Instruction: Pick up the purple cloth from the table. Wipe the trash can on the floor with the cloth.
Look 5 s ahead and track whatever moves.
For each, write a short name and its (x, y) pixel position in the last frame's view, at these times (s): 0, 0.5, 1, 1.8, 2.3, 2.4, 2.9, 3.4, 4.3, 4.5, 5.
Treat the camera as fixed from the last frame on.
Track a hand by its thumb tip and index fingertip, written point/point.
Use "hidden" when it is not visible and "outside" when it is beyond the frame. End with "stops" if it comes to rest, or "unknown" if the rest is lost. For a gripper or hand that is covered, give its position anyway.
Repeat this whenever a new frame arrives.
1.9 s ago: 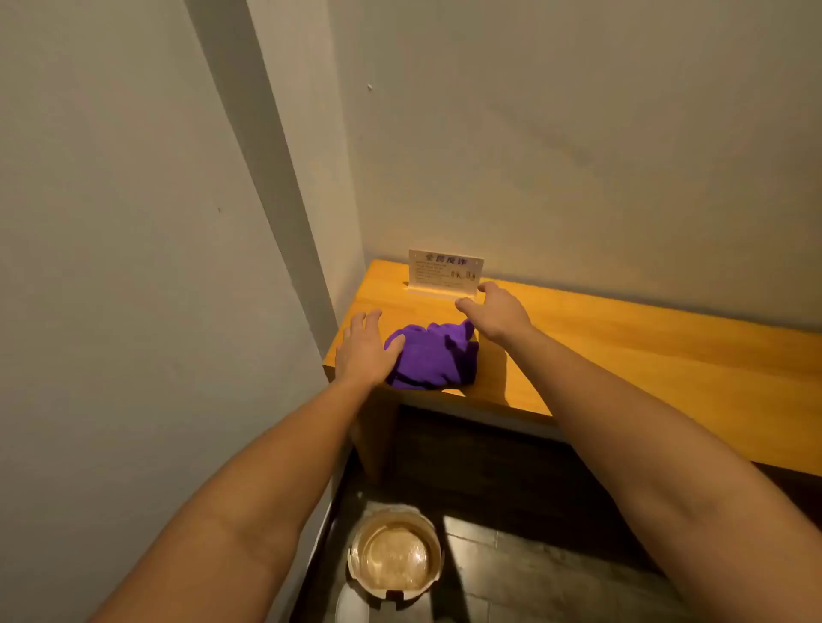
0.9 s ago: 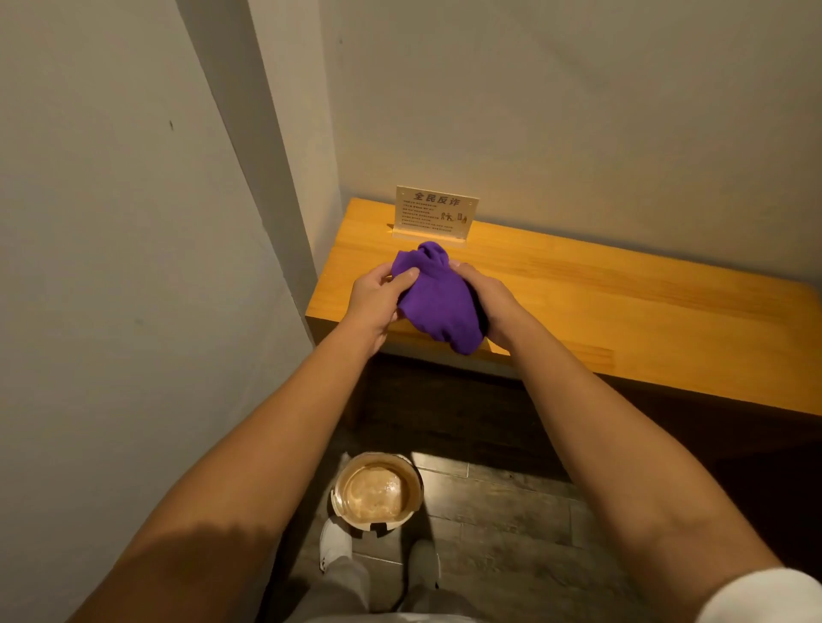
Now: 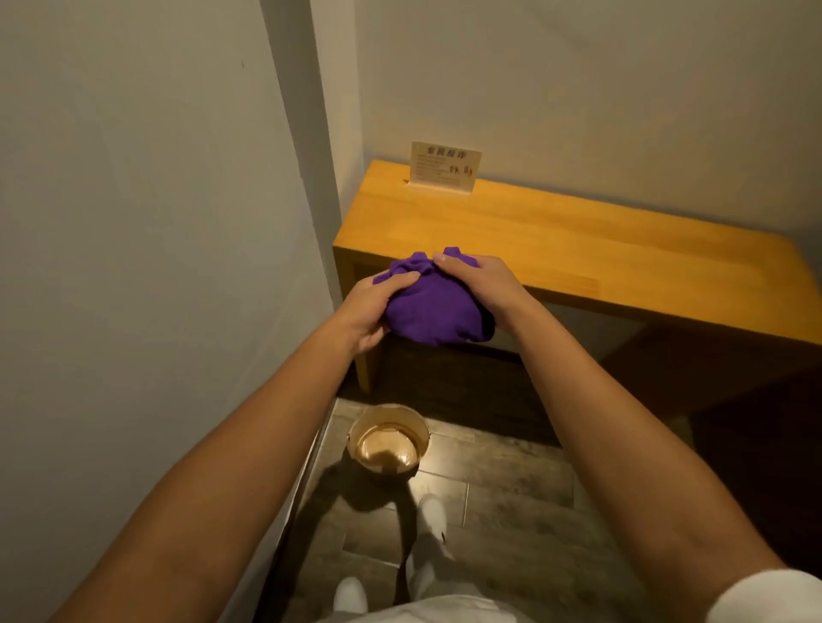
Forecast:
purple cloth: (434, 303) (372, 376) (415, 418) (443, 412) (436, 445) (438, 451) (441, 472) (435, 474) (413, 445) (403, 440) (413, 440)
left hand: (420, 278)/(422, 274) (346, 320)/(369, 325) (404, 391)/(400, 384) (430, 379)/(445, 386) (430, 447)/(437, 427) (432, 449)/(440, 429) (380, 491)/(387, 463) (381, 457)/(384, 449) (378, 433)/(378, 423) (380, 430)/(380, 420) (371, 436)/(369, 429)
right hand: (431, 255)/(435, 273) (399, 334)/(389, 334) (430, 367)/(429, 370) (451, 391)/(453, 385) (445, 420)/(435, 414) (439, 429)/(435, 417) (444, 455)/(450, 448) (438, 458)/(447, 447) (413, 440)/(428, 435) (399, 435)/(413, 424) (418, 431)/(424, 425)

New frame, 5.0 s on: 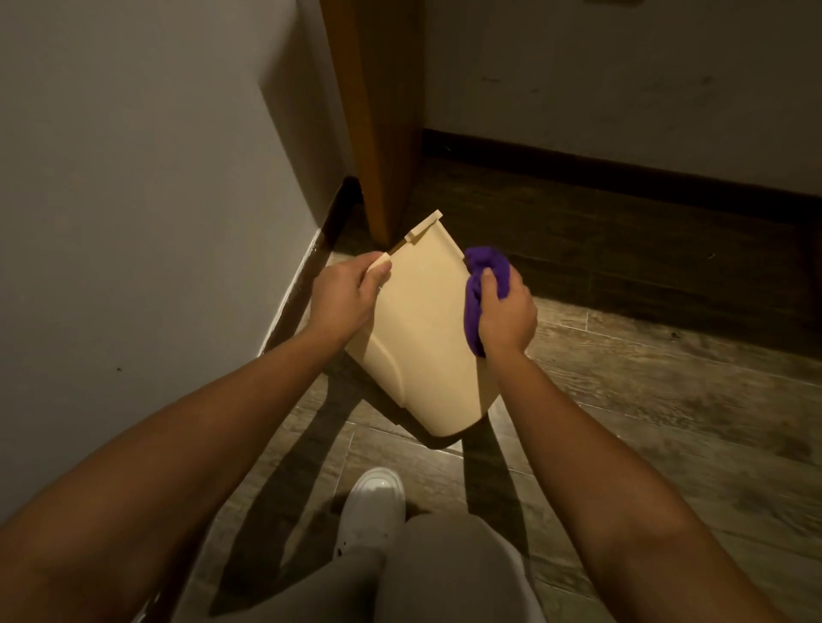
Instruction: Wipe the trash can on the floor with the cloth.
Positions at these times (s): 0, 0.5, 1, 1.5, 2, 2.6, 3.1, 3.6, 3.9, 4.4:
purple cloth: (482, 290) (428, 293) (488, 322) (493, 305) (486, 316) (535, 312) (490, 246) (504, 297) (476, 289) (513, 309)
beige plastic trash can: (421, 328) (455, 331) (419, 325) (434, 335) (423, 329) (454, 329) (437, 311) (431, 297) (416, 303) (431, 313)
left hand: (382, 262)/(381, 254) (415, 260)/(420, 263) (427, 264)/(418, 225) (450, 293)/(452, 228) (414, 303)/(403, 308) (449, 295)/(441, 296) (441, 233)/(437, 261) (442, 214)/(434, 244) (439, 209)/(431, 247) (424, 218)/(419, 259)
right hand: (492, 273)/(503, 270) (415, 297)/(437, 267) (502, 305)/(517, 289) (462, 290)/(461, 227) (465, 290)/(466, 222) (504, 279)/(500, 243) (509, 214)/(530, 187) (503, 304)/(512, 293) (458, 282)/(469, 252) (512, 305)/(519, 285)

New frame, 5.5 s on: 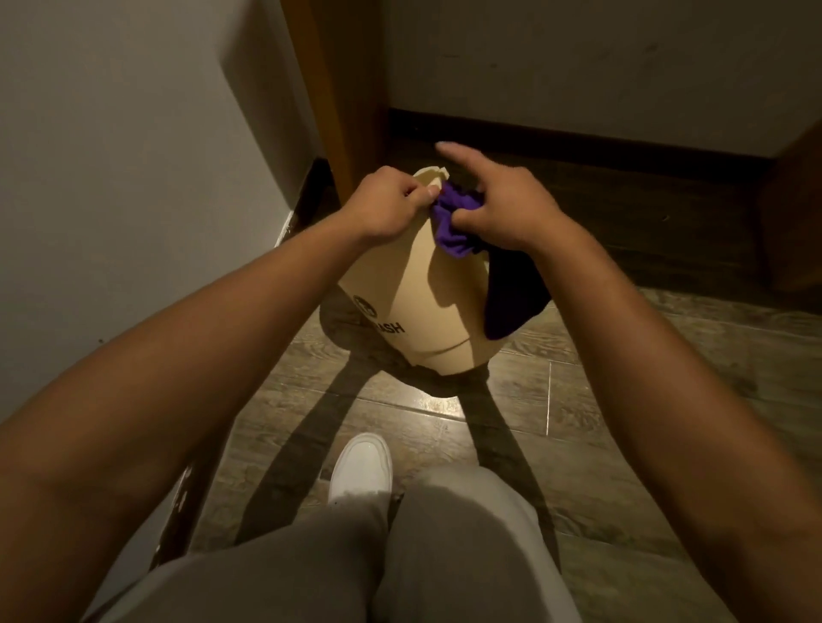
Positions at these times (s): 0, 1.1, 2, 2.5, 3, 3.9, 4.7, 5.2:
purple cloth: (488, 259) (427, 224) (437, 293) (395, 262) (445, 286) (445, 323) (438, 247) (410, 241)
beige plastic trash can: (414, 276) (387, 297) (374, 290) (363, 285) (378, 283) (384, 268) (381, 284) (362, 277)
left hand: (436, 183)/(427, 215) (403, 221)/(400, 247) (372, 201)/(368, 222) (361, 191)/(356, 201) (371, 191)/(367, 204) (397, 201)/(375, 245) (384, 210)/(383, 226) (373, 191)/(379, 217)
right hand: (451, 216)/(446, 142) (407, 231)/(429, 204) (445, 281)/(461, 271) (381, 282)/(395, 249) (447, 266)/(456, 249) (394, 260)/(404, 244) (441, 190)/(455, 190) (409, 226)/(424, 211)

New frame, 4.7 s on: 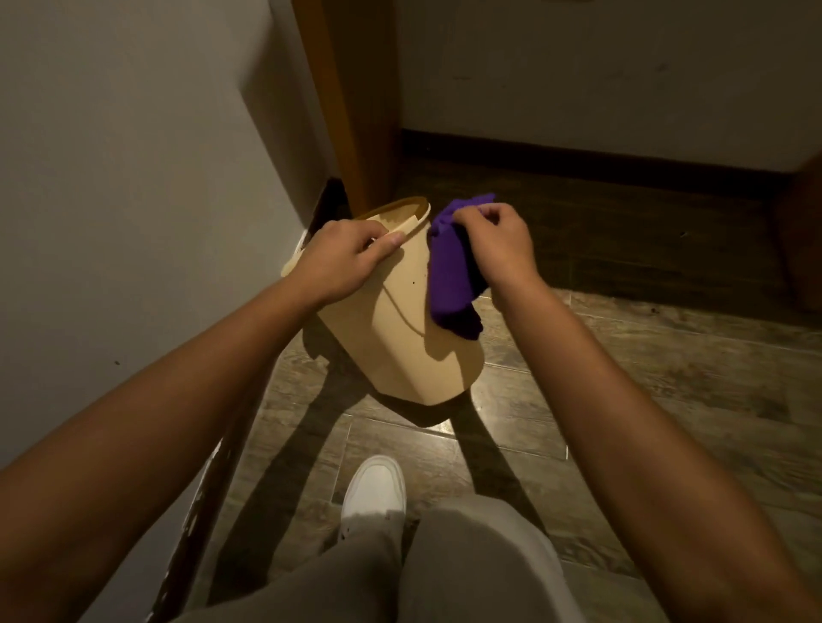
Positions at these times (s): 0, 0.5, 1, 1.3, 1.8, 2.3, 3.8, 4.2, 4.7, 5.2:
purple cloth: (453, 267) (425, 261) (467, 327) (412, 269) (457, 349) (478, 269) (433, 289) (483, 353) (461, 298) (471, 310)
beige plastic trash can: (396, 306) (377, 298) (383, 295) (371, 298) (379, 299) (384, 293) (379, 296) (383, 297) (387, 307) (392, 310)
left hand: (400, 232)/(398, 247) (389, 213)/(394, 238) (388, 209)/(393, 221) (400, 209)/(399, 238) (382, 205)/(383, 234) (423, 225)/(421, 214) (398, 211)/(400, 206) (396, 211)/(396, 204) (427, 236)/(439, 237) (288, 281)/(283, 301)
right hand: (456, 211)/(470, 210) (424, 247)/(438, 232) (476, 309)/(484, 301) (407, 260)/(419, 231) (484, 310)/(486, 300) (488, 198)/(482, 212) (425, 279)/(433, 268) (497, 305)/(508, 308) (419, 211)/(448, 243) (436, 230)/(457, 249)

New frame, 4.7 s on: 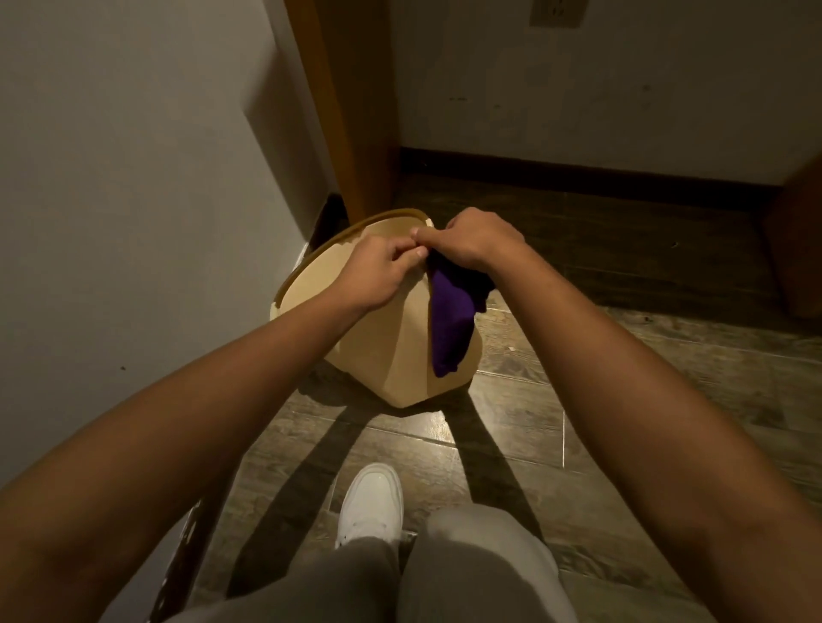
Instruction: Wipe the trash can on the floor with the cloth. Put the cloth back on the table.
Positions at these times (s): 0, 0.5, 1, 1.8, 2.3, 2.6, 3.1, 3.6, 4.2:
purple cloth: (455, 306) (464, 317) (477, 328) (497, 237) outside hidden hidden hidden hidden
beige plastic trash can: (383, 315) (388, 318) (381, 294) (388, 292) stops
left hand: (420, 246)/(432, 248) (288, 290)/(283, 310) (297, 286)/(295, 280) (418, 181)/(428, 240) outside unknown
right hand: (412, 223)/(442, 253) (430, 240)/(450, 259) (452, 276)/(463, 290) (494, 139)/(495, 176) outside unknown

